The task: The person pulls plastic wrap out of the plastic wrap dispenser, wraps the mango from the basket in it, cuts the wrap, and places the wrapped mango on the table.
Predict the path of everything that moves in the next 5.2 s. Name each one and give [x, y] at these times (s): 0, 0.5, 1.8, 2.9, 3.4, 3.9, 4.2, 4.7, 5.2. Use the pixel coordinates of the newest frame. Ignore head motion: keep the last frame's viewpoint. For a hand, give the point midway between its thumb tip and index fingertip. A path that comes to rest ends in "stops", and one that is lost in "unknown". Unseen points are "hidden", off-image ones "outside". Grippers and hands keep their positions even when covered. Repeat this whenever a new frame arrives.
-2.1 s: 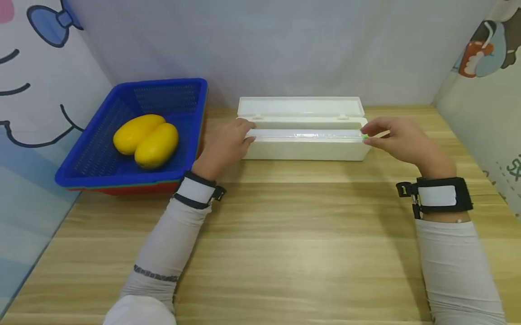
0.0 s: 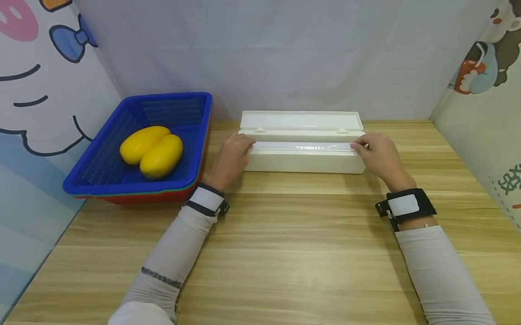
clear plastic wrap sheet: [303, 146] [304, 145] [305, 142] [307, 141] [307, 140] [307, 138] stops
left hand: [250, 145] [251, 146] [249, 140] [249, 135] [247, 133] [244, 129] [243, 126] [242, 124] [241, 121]
right hand: [344, 146] [345, 144] [350, 138] [357, 131] [359, 128] [361, 125] [362, 124] [365, 121] [367, 119]

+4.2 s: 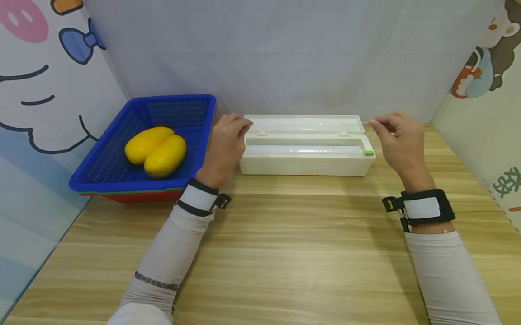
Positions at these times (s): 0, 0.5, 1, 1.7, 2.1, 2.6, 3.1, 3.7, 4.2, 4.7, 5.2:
clear plastic wrap sheet: [309, 137] [309, 135] [310, 135] [311, 133] [312, 132] [313, 131] stops
left hand: [246, 126] [246, 124] [245, 121] [244, 119] [243, 118] [240, 115] [238, 114] [237, 111] [236, 108] stops
right hand: [363, 125] [365, 122] [367, 120] [371, 117] [375, 116] [376, 113] [377, 112] [381, 110] [385, 107] [388, 105] [391, 102]

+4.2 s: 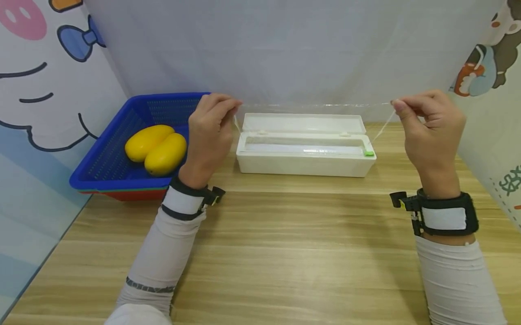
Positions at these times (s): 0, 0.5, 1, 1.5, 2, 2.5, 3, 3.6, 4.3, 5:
left hand: [237, 107] [236, 105] [235, 103] [234, 102] [232, 102] [231, 100] [231, 100] [227, 98] [225, 97] [220, 98]
right hand: [386, 105] [389, 103] [393, 101] [395, 99] [401, 97] [405, 96] [413, 94] [419, 93] [424, 92] [432, 91]

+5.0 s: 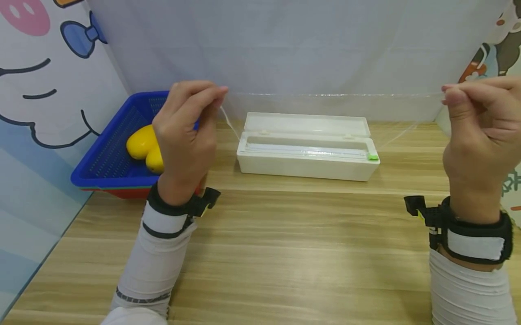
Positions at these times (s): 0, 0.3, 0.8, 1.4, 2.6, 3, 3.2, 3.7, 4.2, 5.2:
clear plastic wrap sheet: [322, 122] [322, 122] [322, 121] [323, 122] [321, 140] [318, 192] [310, 205] [306, 216] stops
left hand: [222, 94] [221, 93] [220, 94] [219, 92] [216, 121] [223, 209] [229, 237] [244, 262] [248, 262] [247, 266]

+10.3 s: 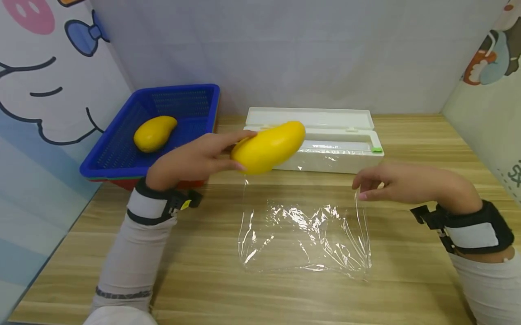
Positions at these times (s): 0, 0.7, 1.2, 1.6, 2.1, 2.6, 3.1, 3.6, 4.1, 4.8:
yellow mango: hidden [301, 198] [304, 213] [306, 219] [307, 222] [306, 223] [306, 222] [305, 216] [310, 215] [310, 213]
clear plastic wrap sheet: [304, 217] [304, 217] [304, 217] [304, 217] [304, 217] [305, 215] [305, 206] [304, 198] stops

